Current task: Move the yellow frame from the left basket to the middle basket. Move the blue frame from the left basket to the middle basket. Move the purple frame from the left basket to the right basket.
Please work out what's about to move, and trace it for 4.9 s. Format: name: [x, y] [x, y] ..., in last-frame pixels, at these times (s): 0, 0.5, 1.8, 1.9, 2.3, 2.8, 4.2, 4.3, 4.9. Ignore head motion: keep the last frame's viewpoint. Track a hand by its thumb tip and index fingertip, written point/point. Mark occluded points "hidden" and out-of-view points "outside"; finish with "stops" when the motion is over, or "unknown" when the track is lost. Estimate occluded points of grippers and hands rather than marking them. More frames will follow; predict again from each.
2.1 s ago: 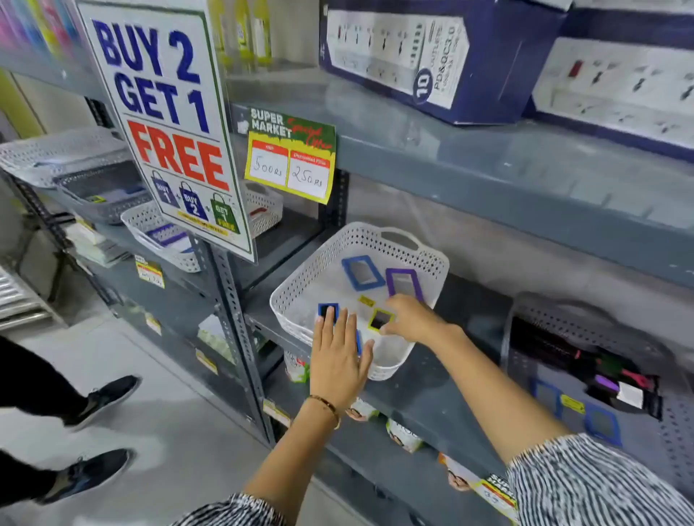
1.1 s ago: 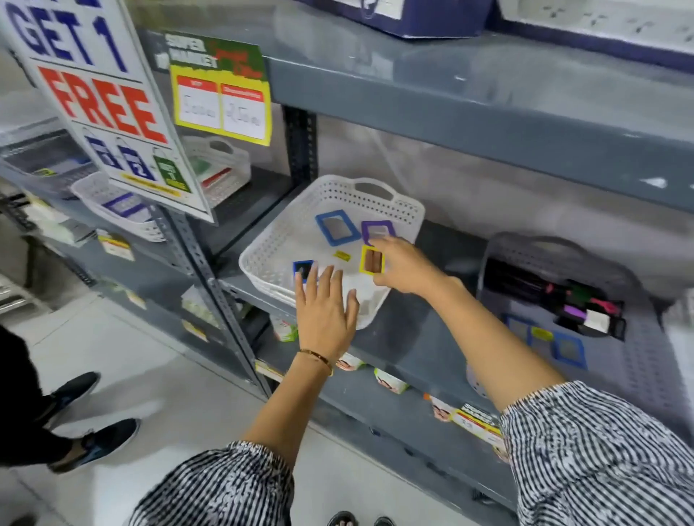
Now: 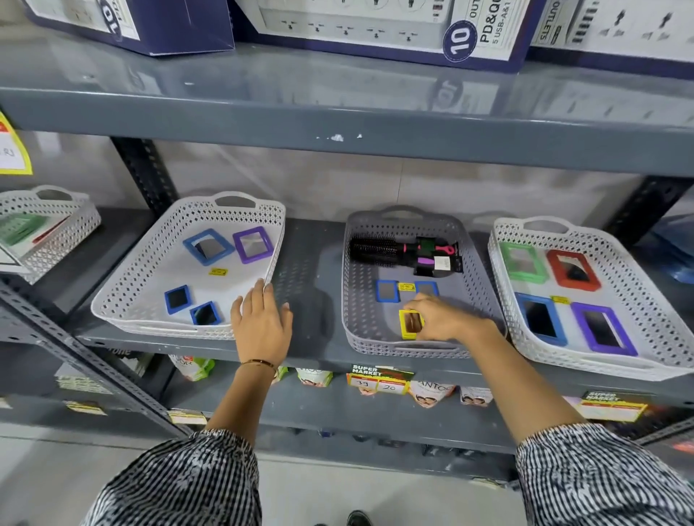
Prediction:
small blue frame: [178, 298] [178, 298] [178, 284] [193, 272] [339, 253] [424, 288] hidden hidden [420, 285]
small blue frame: [205, 314] [205, 314] [205, 314] [205, 314] [205, 314] [205, 314] [205, 314] [201, 313] [204, 289]
left hand: [283, 306]/[267, 287] [246, 298]/[221, 284] [180, 310]/[148, 304] [177, 309]/[154, 307] [276, 279]/[261, 277] [282, 287]/[266, 277] [186, 313]/[154, 304] stops
right hand: [422, 336]/[411, 318] [343, 282]/[329, 260] [184, 297]/[185, 288] [198, 287]/[199, 274] [338, 267]/[337, 240] [429, 305]/[426, 288] [214, 301]/[208, 277] [214, 316]/[204, 296] [219, 304]/[213, 288]

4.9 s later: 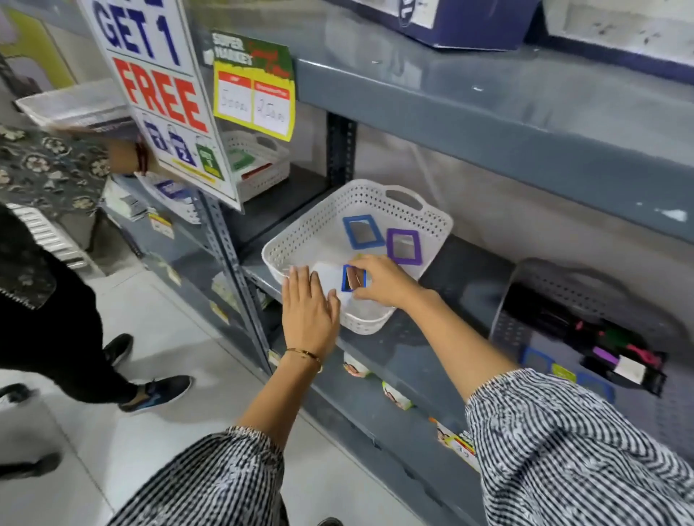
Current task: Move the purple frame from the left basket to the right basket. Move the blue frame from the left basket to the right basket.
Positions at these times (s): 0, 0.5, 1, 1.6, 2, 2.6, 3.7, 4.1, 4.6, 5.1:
small blue frame: [355, 278] [516, 317] [539, 366] [534, 362] [538, 365] hidden [540, 365] stops
large purple frame: [403, 246] [403, 246] [403, 246] [403, 246] [403, 246] [399, 244] [489, 258] outside outside outside
left hand: [331, 290]/[310, 270] [434, 292]/[423, 277] [432, 302]/[423, 288] [434, 302]/[424, 285] [434, 300]/[425, 285] [367, 266]/[355, 261] [408, 277]/[403, 263] [661, 438]/[656, 411] outside outside
right hand: [359, 295]/[359, 276] [511, 336]/[517, 312] [541, 381]/[548, 376] [533, 385]/[534, 363] [535, 370]/[542, 341] [397, 239]/[406, 236] [471, 277]/[492, 264] outside outside outside

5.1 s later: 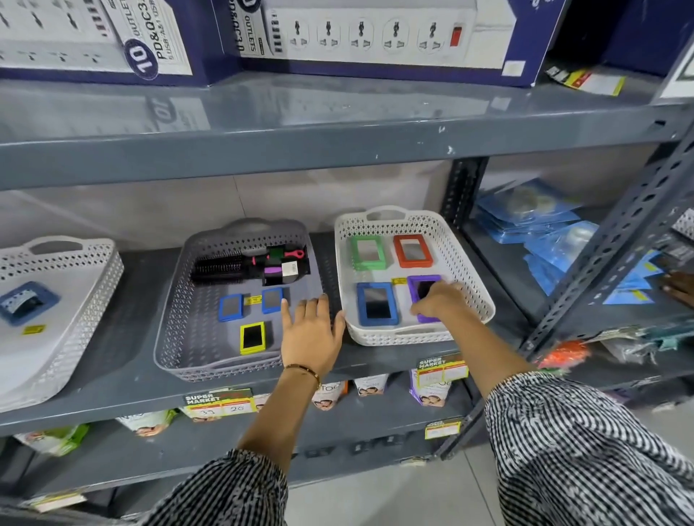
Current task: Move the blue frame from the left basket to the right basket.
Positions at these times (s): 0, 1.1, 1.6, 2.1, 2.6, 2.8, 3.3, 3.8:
left hand: [340, 311]/[323, 300] [340, 311]/[322, 297] [340, 310]/[322, 296] [213, 299]/[201, 292] outside outside outside outside
right hand: [411, 313]/[437, 294] [412, 313]/[437, 301] [408, 312]/[444, 290] [286, 269]/[297, 239] [41, 307]/[54, 284] [14, 312]/[38, 292] [3, 328]/[36, 294] [9, 325]/[48, 291]

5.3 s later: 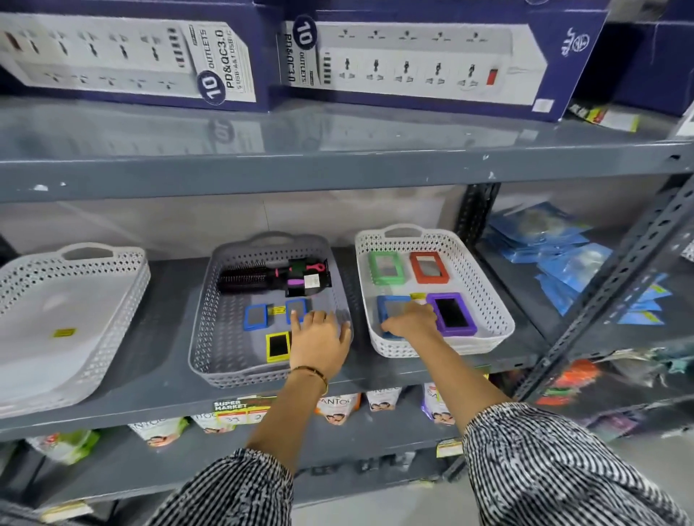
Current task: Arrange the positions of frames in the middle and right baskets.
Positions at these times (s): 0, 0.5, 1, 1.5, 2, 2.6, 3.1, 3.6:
left hand: [345, 323]/[330, 320] [347, 325]/[332, 332] [348, 325]/[334, 331] [348, 325]/[334, 331] [347, 324]/[334, 332] [332, 339]/[330, 339] [286, 369]/[312, 352] [277, 371]/[302, 353]
right hand: [385, 322]/[404, 315] [380, 328]/[406, 314] [380, 323]/[412, 310] [381, 325]/[404, 314] [374, 321]/[416, 308] [376, 325]/[378, 325] [393, 343]/[387, 339] [410, 349]/[398, 346]

